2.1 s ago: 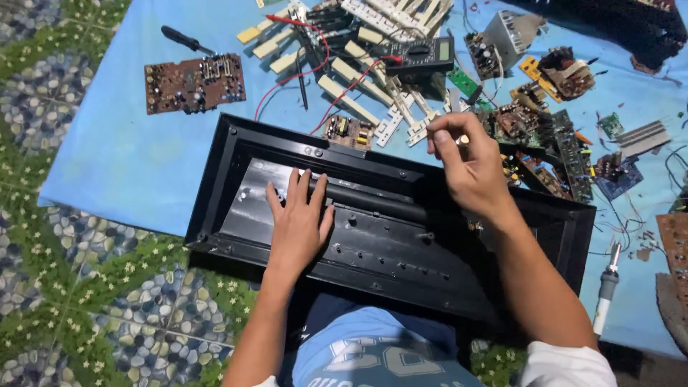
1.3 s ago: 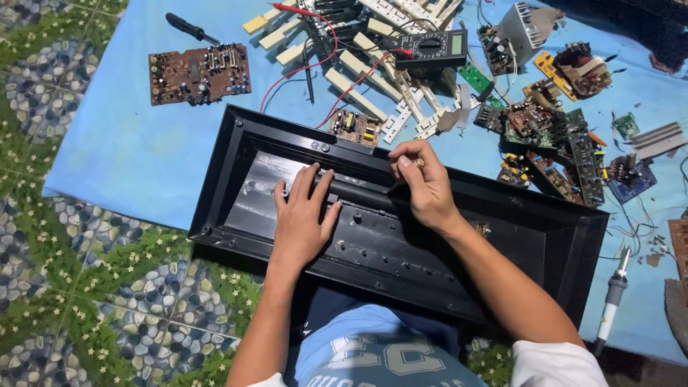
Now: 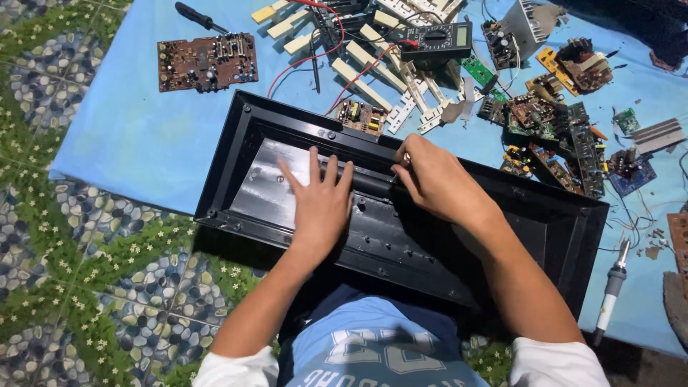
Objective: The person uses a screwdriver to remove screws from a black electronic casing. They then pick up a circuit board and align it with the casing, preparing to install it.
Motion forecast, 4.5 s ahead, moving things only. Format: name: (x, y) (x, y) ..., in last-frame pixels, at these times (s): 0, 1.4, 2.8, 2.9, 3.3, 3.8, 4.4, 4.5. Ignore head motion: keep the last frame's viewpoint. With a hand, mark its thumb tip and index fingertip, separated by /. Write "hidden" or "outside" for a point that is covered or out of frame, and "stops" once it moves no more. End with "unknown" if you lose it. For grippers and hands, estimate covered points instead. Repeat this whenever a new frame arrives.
left hand: (351, 195)/(351, 167) (360, 190)/(376, 176) stops
right hand: (399, 168)/(404, 159) (404, 160)/(416, 156) (398, 166)/(405, 158) (396, 173)/(401, 170) (396, 155)/(409, 152) (407, 164)/(419, 150) (404, 158)/(415, 154) (402, 161)/(410, 156)

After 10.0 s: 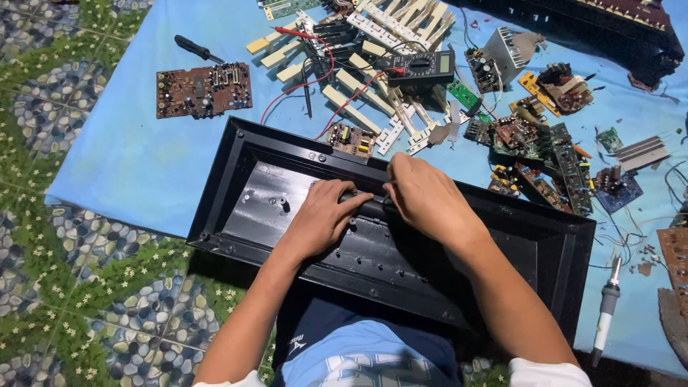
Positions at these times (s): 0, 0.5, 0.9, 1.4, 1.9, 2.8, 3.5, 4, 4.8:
small metal screwdriver: (387, 192) (389, 192) (389, 191) (389, 193) (393, 183) (447, 187) (455, 189) (445, 184) (425, 176)
right hand: (394, 180)/(401, 182) (397, 184)/(401, 183) (394, 181)/(400, 183) (394, 186)/(400, 186) (398, 181)/(399, 170) (387, 193)/(387, 199) (391, 192)/(385, 191) (460, 151)/(453, 145) (436, 167)/(427, 151)

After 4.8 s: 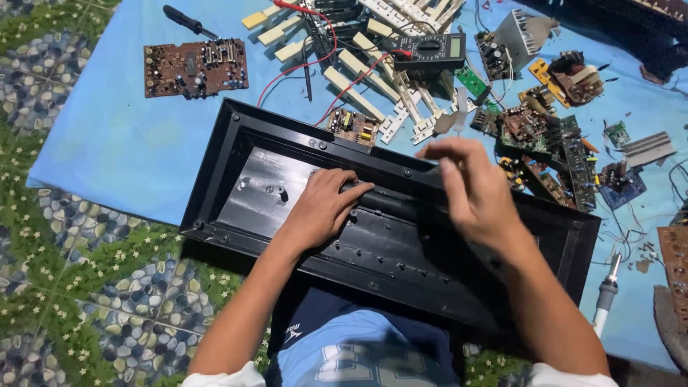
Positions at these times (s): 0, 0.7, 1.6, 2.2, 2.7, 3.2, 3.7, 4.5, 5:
small metal screwdriver: (432, 169) (397, 202) (399, 205) (398, 206) (391, 208) (383, 212) hidden hidden hidden
right hand: (445, 159)/(435, 142) (396, 193)/(387, 182) (399, 193)/(392, 184) (400, 194)/(393, 185) (396, 201)/(394, 192) (389, 201)/(397, 201) (394, 197)/(410, 192) (392, 197)/(405, 188) (390, 202)/(403, 189)

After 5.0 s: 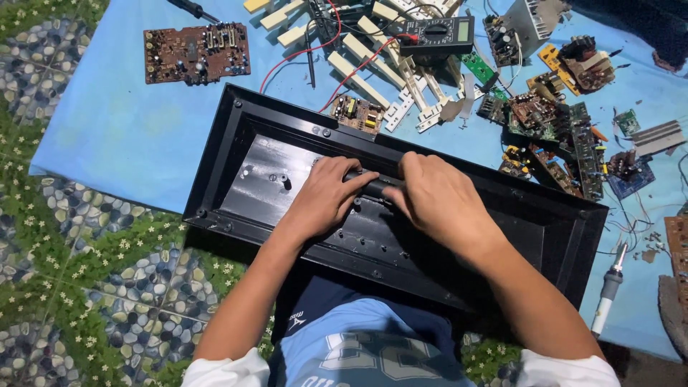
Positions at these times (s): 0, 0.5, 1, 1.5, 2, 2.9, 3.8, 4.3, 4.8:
right hand: (395, 190)/(409, 177) (400, 185)/(414, 177) (393, 193)/(402, 186) (393, 195)/(396, 188) (395, 194)/(404, 175) (398, 184)/(407, 175) (400, 188)/(407, 180) (395, 193)/(399, 187) (399, 194)/(403, 186)

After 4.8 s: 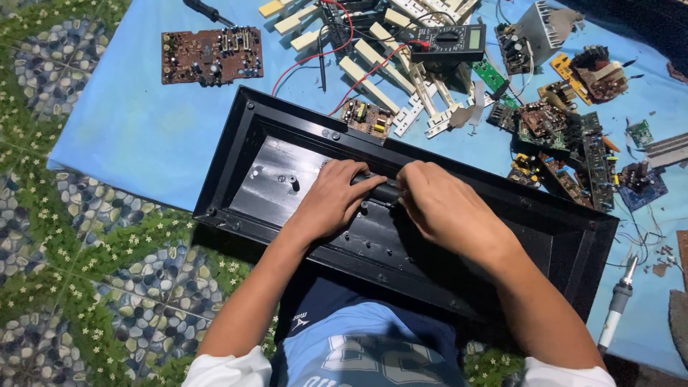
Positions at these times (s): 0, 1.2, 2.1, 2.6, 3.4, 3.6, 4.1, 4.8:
small metal screwdriver: hidden hidden hidden (463, 197) (454, 196) (466, 190) (427, 160) (360, 109)
left hand: (361, 195)/(381, 180) (362, 195)/(381, 180) (365, 192)/(383, 178) (364, 193)/(382, 179) (317, 191)/(319, 157) (320, 191)/(320, 159) (320, 189)/(314, 157) (310, 185)/(299, 166)
right hand: (407, 198)/(411, 191) (401, 198)/(407, 194) (403, 202)/(401, 188) (394, 197)/(397, 202) (392, 197)/(394, 201) (400, 191)/(399, 187) (473, 128)/(479, 123) (356, 90)/(347, 86)

